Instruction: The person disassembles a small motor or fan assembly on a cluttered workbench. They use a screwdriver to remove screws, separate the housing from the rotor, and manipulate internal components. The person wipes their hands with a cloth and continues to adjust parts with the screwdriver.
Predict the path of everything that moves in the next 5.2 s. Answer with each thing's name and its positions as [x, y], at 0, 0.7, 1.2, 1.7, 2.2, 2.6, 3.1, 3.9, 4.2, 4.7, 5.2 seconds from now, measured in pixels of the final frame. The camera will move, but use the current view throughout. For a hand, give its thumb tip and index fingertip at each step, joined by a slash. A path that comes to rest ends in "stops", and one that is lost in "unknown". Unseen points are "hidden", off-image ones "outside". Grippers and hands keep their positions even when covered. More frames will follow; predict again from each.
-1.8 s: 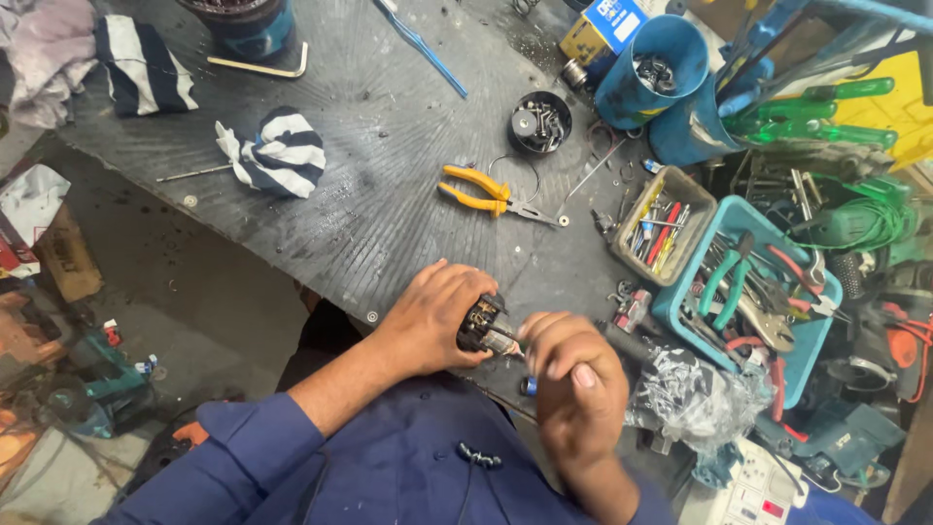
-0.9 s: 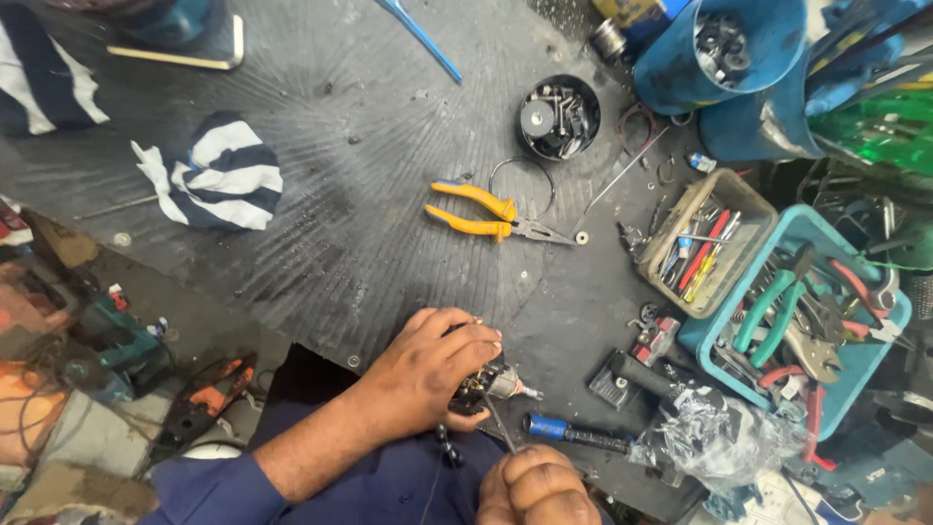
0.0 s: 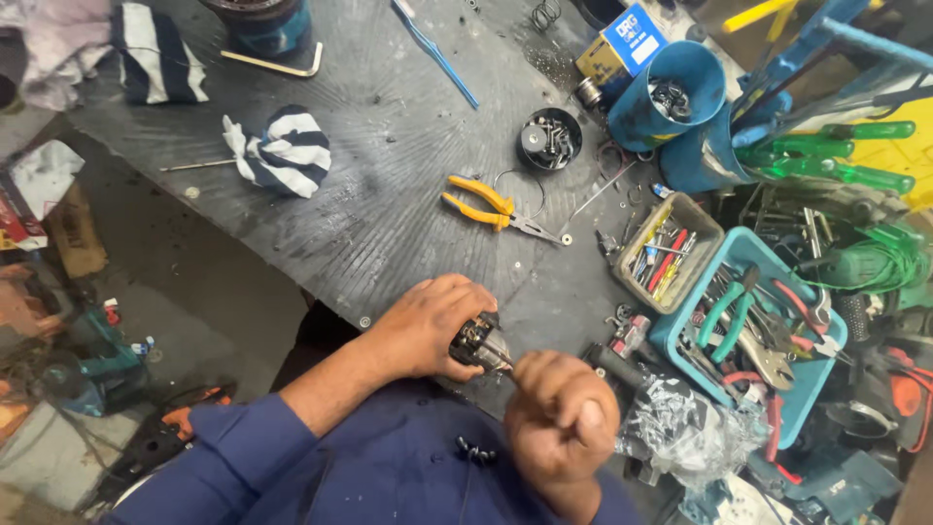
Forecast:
green-handled screwdriver: [520, 376] [517, 390] [510, 395] [509, 374] [507, 365] [513, 394] [507, 376] [504, 404] [526, 381] [524, 395] [530, 371]
right hand: [605, 400]/[575, 415] [587, 457]/[587, 450] [562, 463]/[560, 460] [564, 403]/[543, 410] [563, 386]/[534, 384] [575, 413]/[557, 420] [562, 386]/[541, 392] [557, 438]/[550, 435] [607, 399]/[579, 406] [609, 409]/[577, 409] [595, 384]/[574, 390]

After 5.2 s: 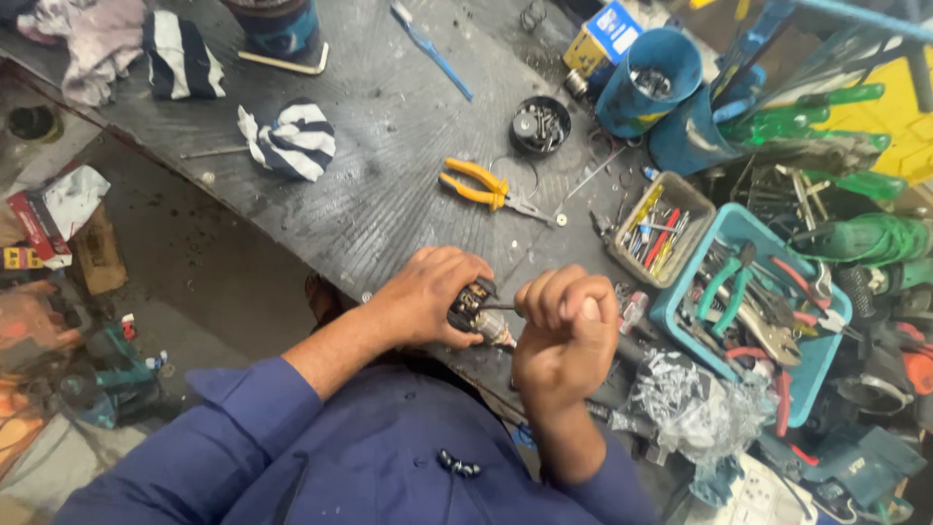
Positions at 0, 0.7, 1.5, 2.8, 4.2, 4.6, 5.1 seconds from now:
green-handled screwdriver: [522, 306] [504, 305] [508, 328] [522, 319] [539, 351] [549, 331] [530, 325]
left hand: [474, 343]/[488, 276] [473, 342]/[486, 277] [471, 342]/[487, 279] [470, 341]/[485, 276] [496, 333]/[506, 326] [486, 323]/[498, 322] [495, 316]/[538, 287]
right hand: [585, 313]/[566, 323] [553, 319]/[556, 344] [575, 367]/[572, 369] [569, 344]/[558, 341] [558, 354]/[557, 358] [543, 336]/[560, 329] [530, 334]/[540, 307]

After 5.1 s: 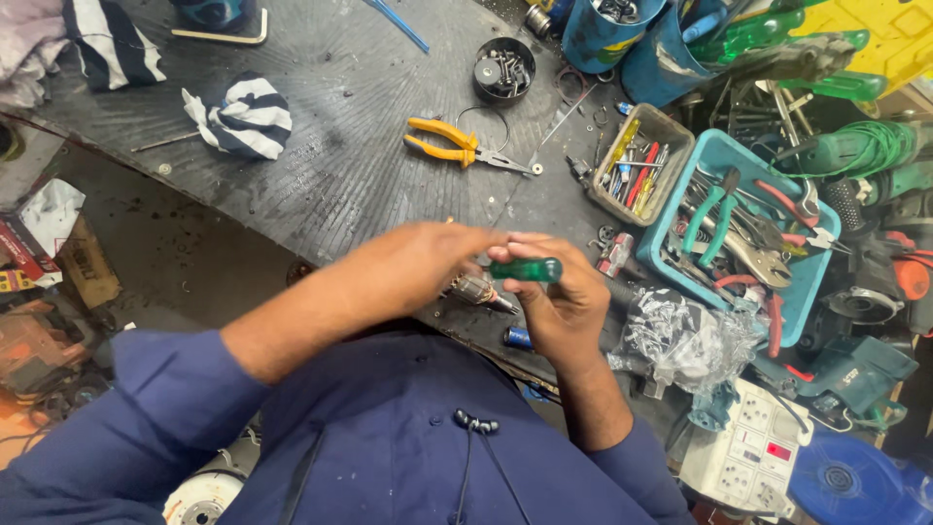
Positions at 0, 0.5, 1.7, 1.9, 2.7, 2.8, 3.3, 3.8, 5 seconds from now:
black motor rotor assembly: [459, 280] [459, 280] hidden hidden [443, 250] [445, 248] [445, 249] [443, 250] [436, 261]
green-handled screwdriver: [506, 271] hidden hidden hidden hidden hidden [503, 280] [486, 293] [372, 134]
left hand: [469, 267]/[510, 232] [511, 271]/[570, 250] [522, 286]/[580, 263] [521, 285]/[580, 261] [526, 318]/[557, 288] [509, 321]/[570, 300] [495, 297]/[518, 280] [461, 292]/[484, 287] [356, 168]/[364, 131]
right hand: [507, 281]/[513, 253] [498, 262]/[503, 263] [488, 276]/[486, 274] [482, 276]/[482, 279] [463, 289]/[474, 251] [461, 288]/[469, 252] [473, 274]/[482, 260] [462, 276]/[465, 273] [444, 270]/[446, 256]

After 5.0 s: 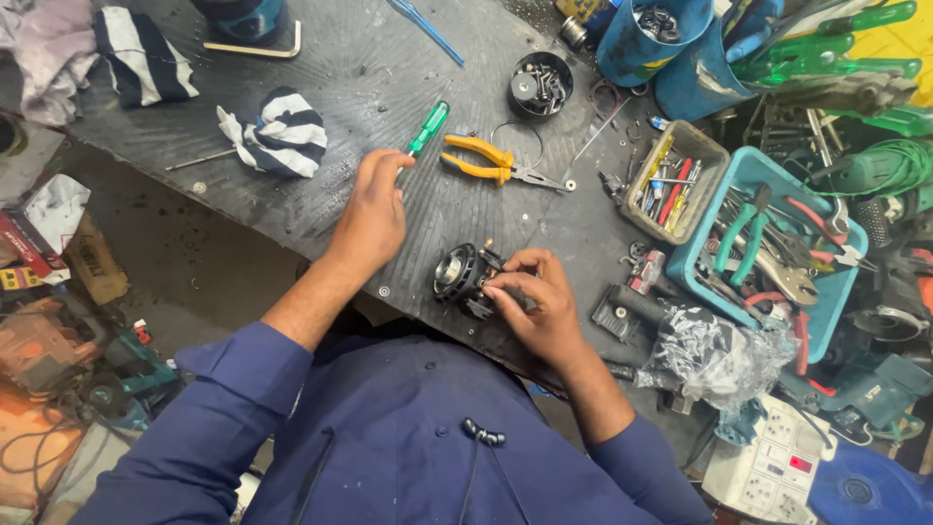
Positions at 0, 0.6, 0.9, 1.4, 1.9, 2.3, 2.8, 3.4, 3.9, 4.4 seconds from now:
black motor rotor assembly: [474, 281] [473, 282] [480, 284] [480, 284] [476, 275] [471, 284] [491, 290] [495, 266] [480, 280] [449, 304]
left hand: [399, 191]/[409, 155] [394, 254]/[410, 241] [409, 260]/[431, 249] unknown
right hand: [488, 295]/[491, 282] [496, 304]/[496, 290] [504, 264]/[508, 259] [539, 69]/[540, 37] [467, 319]/[491, 232] [464, 323]/[485, 256] [487, 360]/[544, 270] [511, 335]/[519, 268] [506, 335]/[517, 259] [447, 357]/[495, 277]

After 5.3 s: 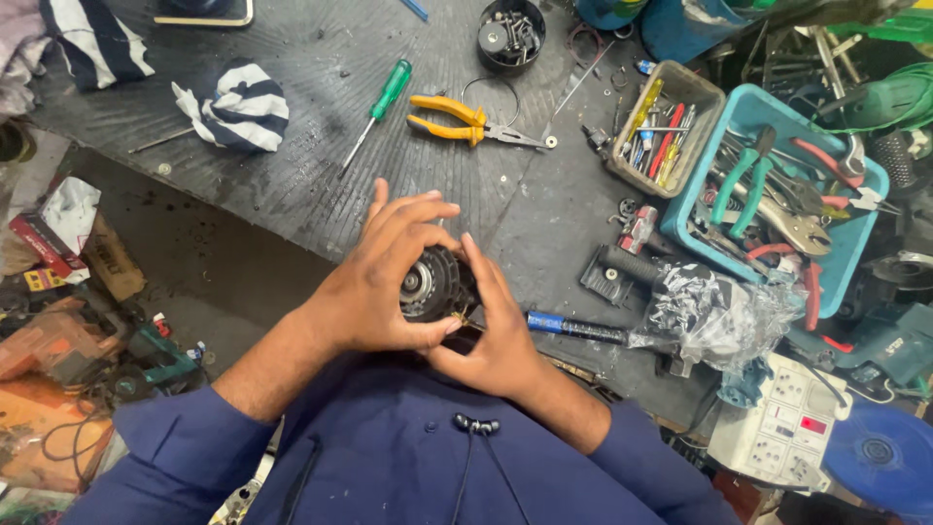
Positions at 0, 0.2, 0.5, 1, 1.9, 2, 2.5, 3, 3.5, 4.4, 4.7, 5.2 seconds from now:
black motor rotor assembly: [434, 286] [443, 275] [461, 296] [448, 295] [454, 270] [455, 269] [453, 282] [445, 281] [436, 283] [445, 288] [454, 290] [490, 248]
left hand: [448, 323]/[447, 249] [457, 320]/[463, 241] [457, 334]/[492, 263] [449, 346]/[492, 267] [432, 317]/[474, 221] [441, 320]/[478, 222] [453, 332]/[481, 239] [443, 323]/[465, 239] [454, 321]/[462, 242] [441, 325]/[460, 244] [457, 330]/[478, 249] [508, 311]/[506, 176]
right hand: [428, 337]/[470, 238] [444, 340]/[492, 237] [471, 349]/[470, 230] [467, 340]/[437, 234] [453, 323]/[487, 227] [451, 323]/[478, 232] [448, 330]/[474, 251] [443, 331]/[463, 254] [439, 329]/[460, 254] [444, 333]/[463, 253] [454, 335]/[472, 251] [487, 309]/[497, 246]

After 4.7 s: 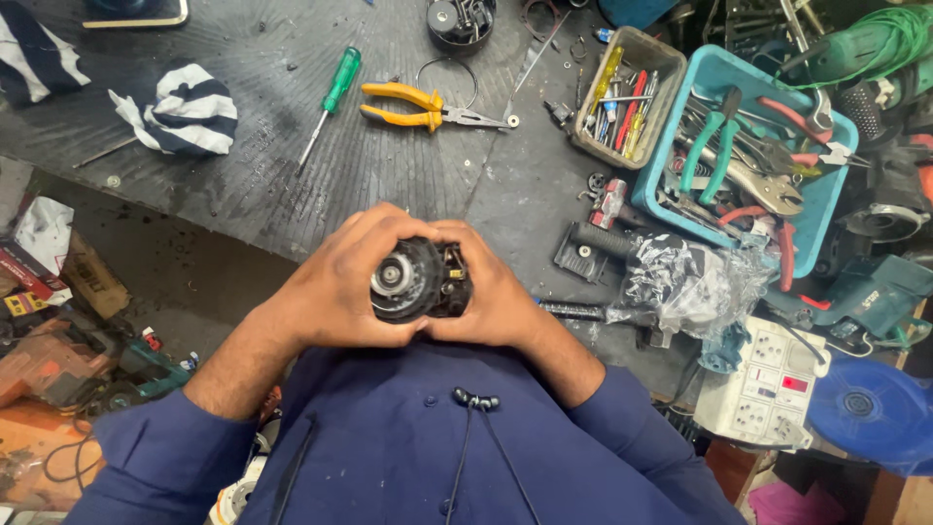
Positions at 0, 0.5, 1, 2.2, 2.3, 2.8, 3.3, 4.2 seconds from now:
black motor rotor assembly: [417, 280] [450, 234] [469, 239] [446, 265] [448, 265] [454, 258] [433, 296] [427, 293]
left hand: [420, 320]/[432, 236] [469, 296]/[455, 158] [421, 290]/[418, 231] [405, 322]/[409, 276] [403, 324]/[411, 278] [409, 320]/[425, 270] [439, 338]/[452, 240] [441, 325]/[428, 236]
right hand: [423, 325]/[432, 238] [456, 296]/[459, 231] [475, 288]/[480, 235] [458, 313]/[463, 258] [457, 316]/[466, 247] [433, 322]/[464, 226] [420, 339]/[434, 261] [427, 339]/[431, 251]

